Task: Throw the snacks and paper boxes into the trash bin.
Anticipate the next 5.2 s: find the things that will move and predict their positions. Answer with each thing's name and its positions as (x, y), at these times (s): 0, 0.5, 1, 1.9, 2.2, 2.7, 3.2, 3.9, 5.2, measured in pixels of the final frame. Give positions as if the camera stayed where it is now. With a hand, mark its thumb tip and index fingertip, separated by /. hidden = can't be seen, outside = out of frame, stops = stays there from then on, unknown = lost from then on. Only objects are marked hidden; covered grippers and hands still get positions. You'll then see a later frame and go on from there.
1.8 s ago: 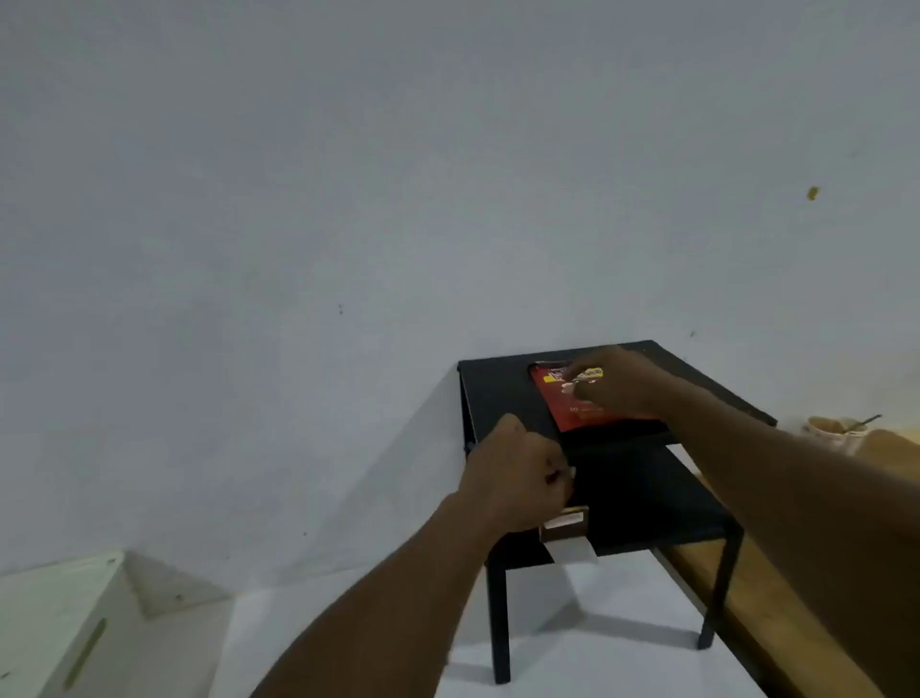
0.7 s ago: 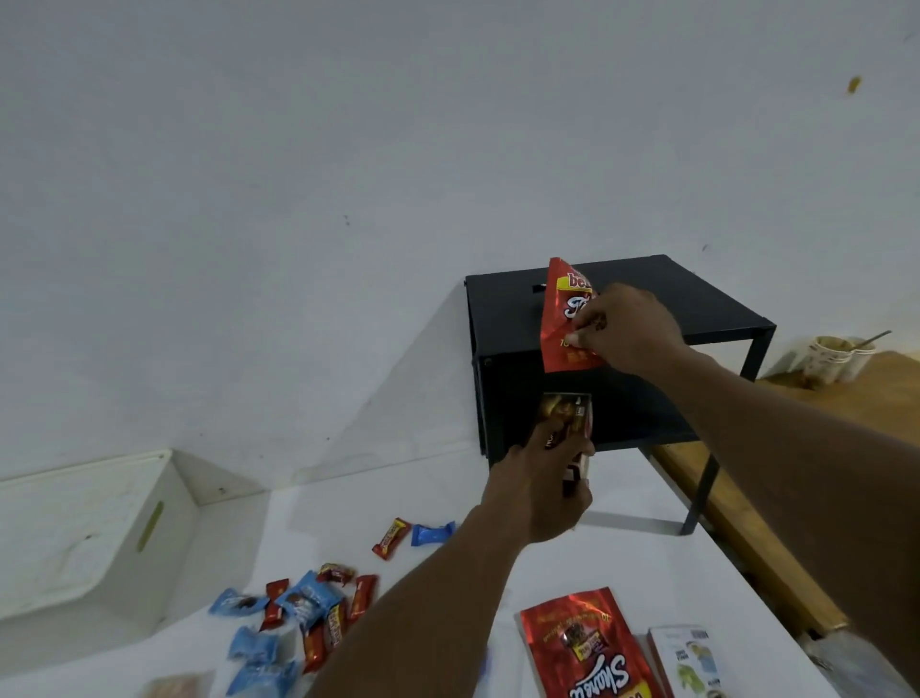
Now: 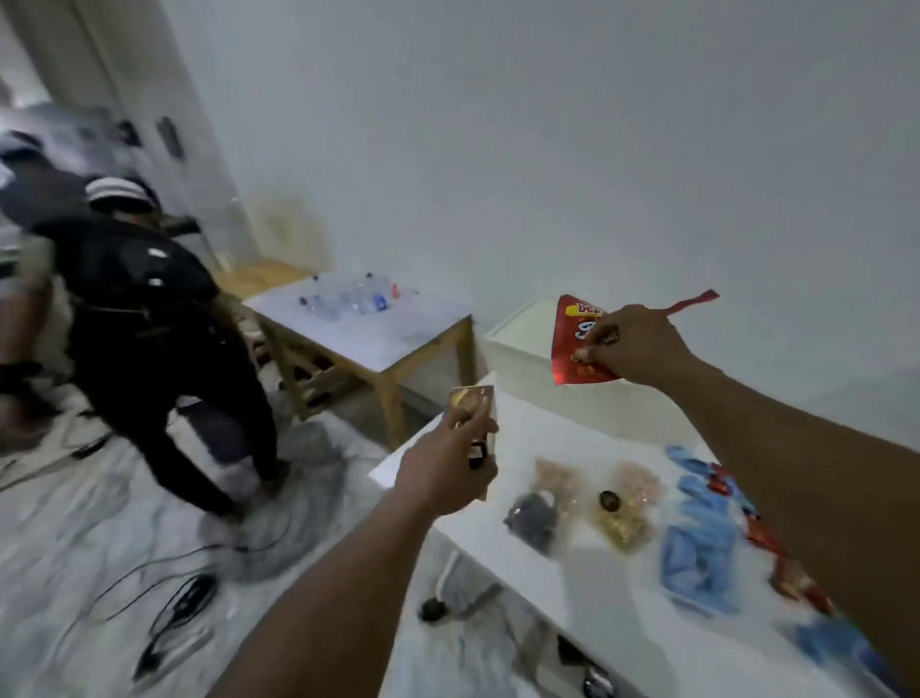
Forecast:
red snack pouch with torn strip: (578, 343) (272, 669) outside hidden hidden hidden hidden hidden hidden
small brown paper box: (473, 420) outside outside hidden hidden hidden hidden hidden hidden
left hand: (495, 462)/(498, 424) outside outside (612, 561)/(606, 544) outside outside outside outside outside/(309, 697)
right hand: (577, 356)/(581, 352) (273, 678)/(288, 678) outside (639, 557)/(638, 562) outside outside outside outside outside

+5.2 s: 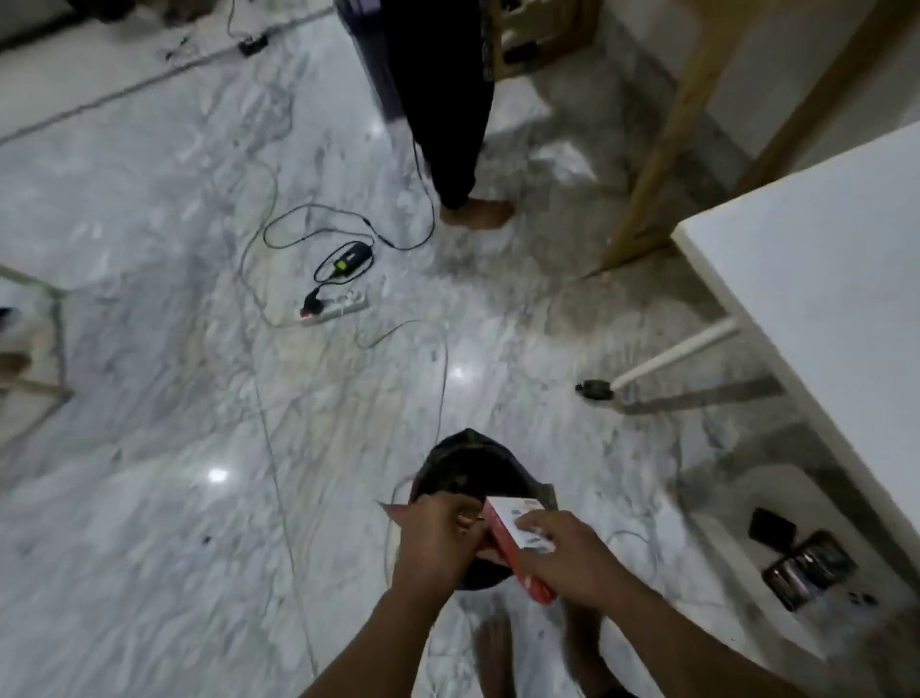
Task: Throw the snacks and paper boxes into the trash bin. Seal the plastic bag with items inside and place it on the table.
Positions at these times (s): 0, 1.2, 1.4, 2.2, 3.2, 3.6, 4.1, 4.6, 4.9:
left hand: (487, 522)/(490, 511) (644, 463)/(633, 426) outside outside unknown
right hand: (516, 557)/(515, 527) (664, 463)/(643, 445) outside outside unknown

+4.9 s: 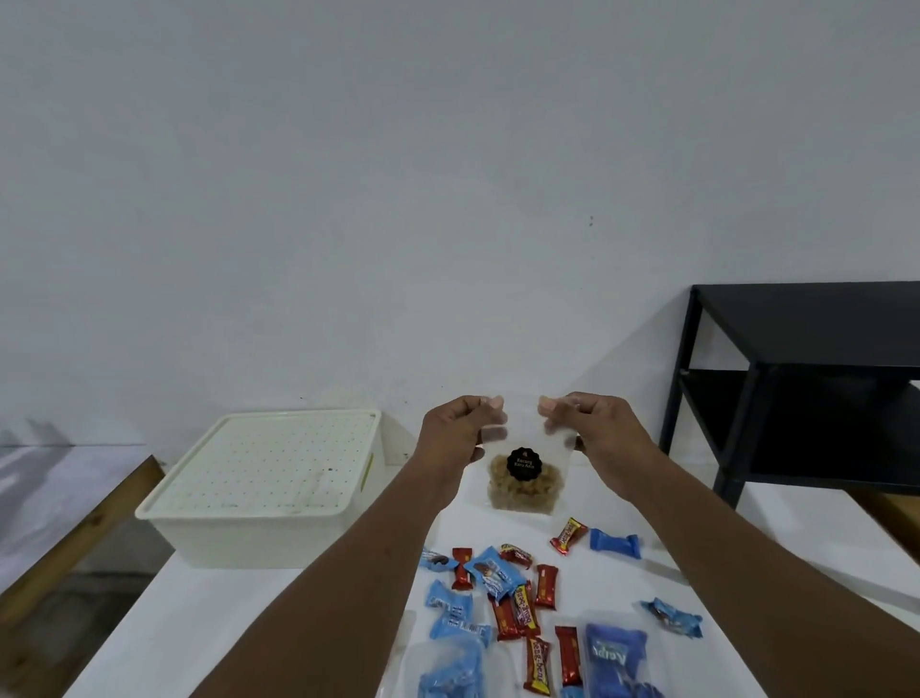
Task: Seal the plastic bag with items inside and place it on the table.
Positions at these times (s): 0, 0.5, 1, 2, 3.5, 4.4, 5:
clear bag of yellow snacks: (525, 471) (509, 482) (458, 482) (452, 483) (482, 467) stops
clear bag of pink snacks: (376, 637) (376, 637) (376, 637) (376, 637) (367, 642) (383, 515) (376, 465)
left hand: (505, 401)/(503, 408) (487, 415)/(484, 433) (433, 425)/(432, 444) (424, 450)/(430, 445) (332, 651)/(337, 652) (352, 507)/(355, 505) (354, 406)/(352, 414)
right hand: (542, 401)/(539, 418) (522, 401)/(526, 422) (448, 392)/(459, 408) (452, 428)/(459, 434) (367, 646)/(370, 652) (382, 499)/(388, 502) (382, 416)/(385, 422)

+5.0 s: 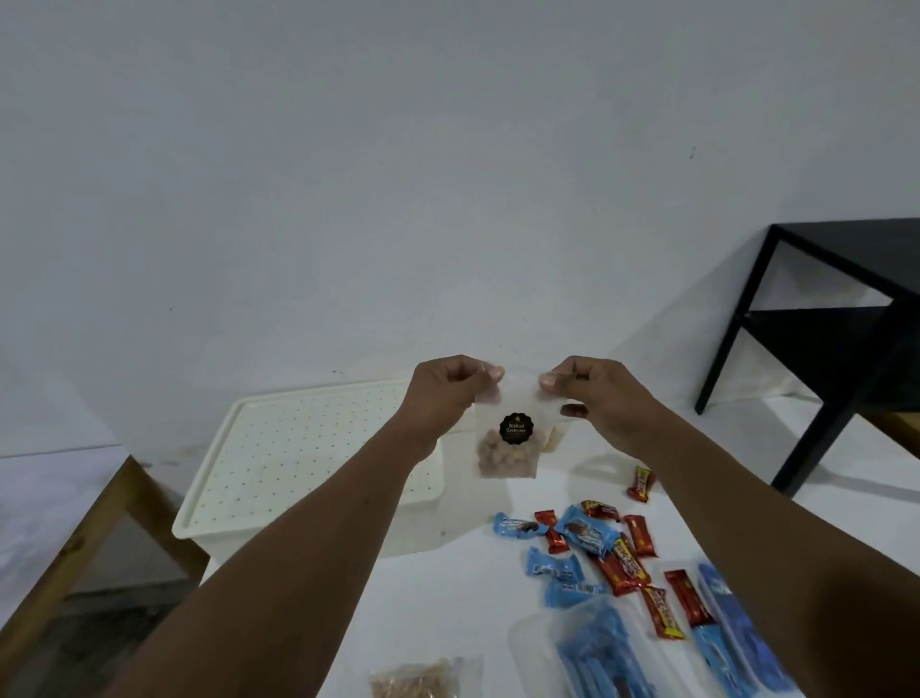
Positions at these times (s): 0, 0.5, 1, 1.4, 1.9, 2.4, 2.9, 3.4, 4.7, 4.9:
clear bag of pink snacks: (512, 438) (518, 439) (518, 423) (518, 434) (529, 458) (542, 448) (560, 418) (605, 434) (587, 424) (587, 424)
left hand: (500, 371)/(497, 382) (515, 366)/(511, 375) (496, 354)/(489, 370) (494, 354)/(489, 372) (498, 371)/(496, 394) (532, 385)/(527, 409) (561, 442)/(564, 439) (595, 424)/(594, 419) (456, 533)/(447, 533) (404, 632)/(394, 626)
right hand: (540, 380)/(544, 387) (542, 357)/(545, 382) (549, 348)/(556, 366) (534, 350)/(536, 377) (533, 366)/(535, 385) (546, 377)/(539, 365) (590, 368)/(585, 359) (630, 409)/(621, 417) (478, 507)/(475, 514) (436, 641)/(441, 636)

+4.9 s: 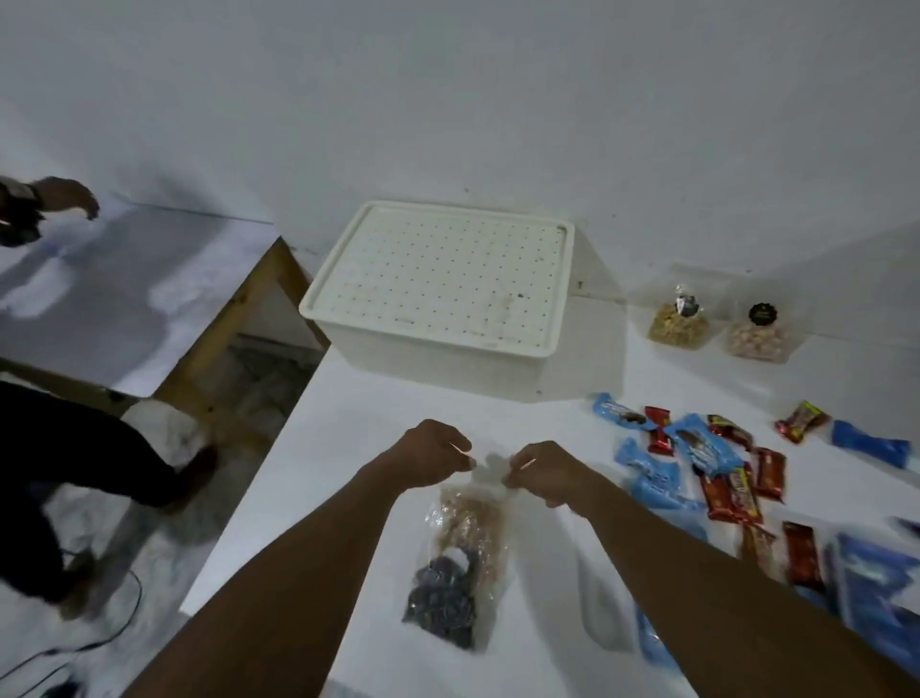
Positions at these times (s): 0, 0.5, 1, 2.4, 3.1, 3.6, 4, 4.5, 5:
clear bag of dark snacks: (444, 596) (453, 566) (549, 376) (590, 361) (594, 364) (615, 387) (622, 398) (616, 399) (709, 375)
left hand: (476, 462)/(469, 453) (453, 480)/(450, 480) (518, 314)/(517, 319) (585, 231)/(570, 257) (616, 267)/(594, 288) (641, 285)/(621, 302) (641, 278)/(635, 319) (658, 312)/(650, 337) (679, 320)/(687, 346)
right hand: (504, 481)/(510, 478) (514, 491)/(507, 492) (579, 316)/(584, 328) (681, 237)/(660, 260) (661, 257)/(644, 274) (660, 266)/(641, 285) (690, 269)/(656, 295) (674, 292)/(665, 275) (772, 278)/(746, 240)

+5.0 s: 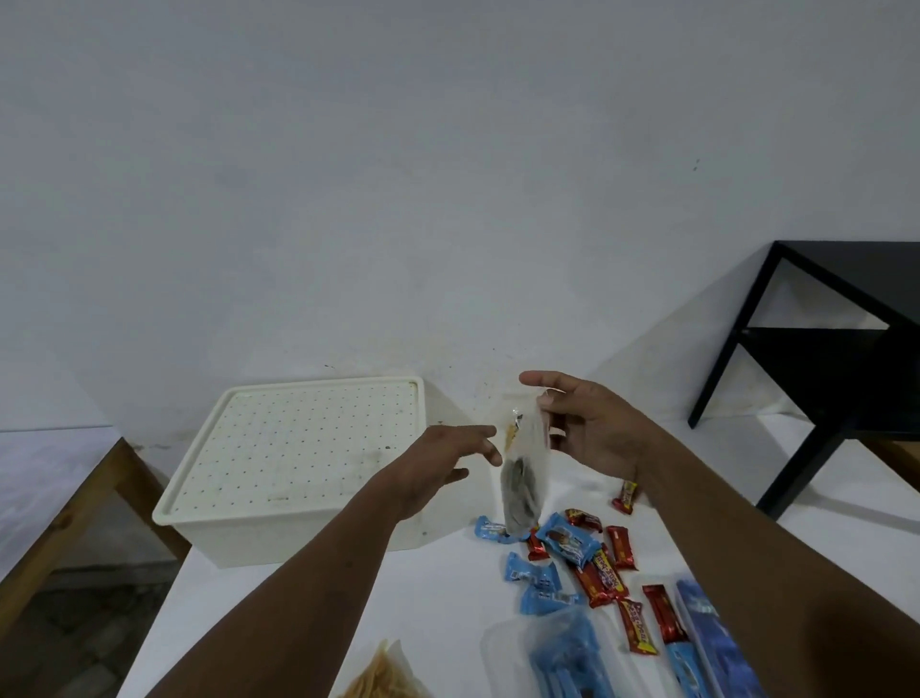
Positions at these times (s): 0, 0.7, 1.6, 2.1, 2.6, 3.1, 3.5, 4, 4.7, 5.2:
clear bag of dark snacks: (522, 479) (575, 475) (590, 432) (572, 451) (572, 451) (572, 451) (572, 451) hidden hidden hidden
clear bag of orange stick snacks: (384, 676) (384, 676) (384, 676) (384, 676) outside (406, 583) (443, 528) (449, 506) (463, 504) (467, 506)
left hand: (494, 444)/(505, 461) (556, 464)/(565, 456) (550, 436)/(545, 434) (395, 629)/(385, 618) outside/(357, 652) (426, 534)/(398, 552) (443, 462)/(437, 468) (443, 431)/(434, 437) (452, 423)/(451, 433) (473, 426)/(466, 437)
right hand: (538, 403)/(517, 382) (592, 453)/(582, 449) (583, 420)/(577, 421) (435, 614)/(432, 617) outside/(439, 697) (451, 515)/(455, 510) (470, 467)/(473, 468) (494, 424)/(493, 428) (481, 412)/(488, 424) (488, 417)/(487, 425)

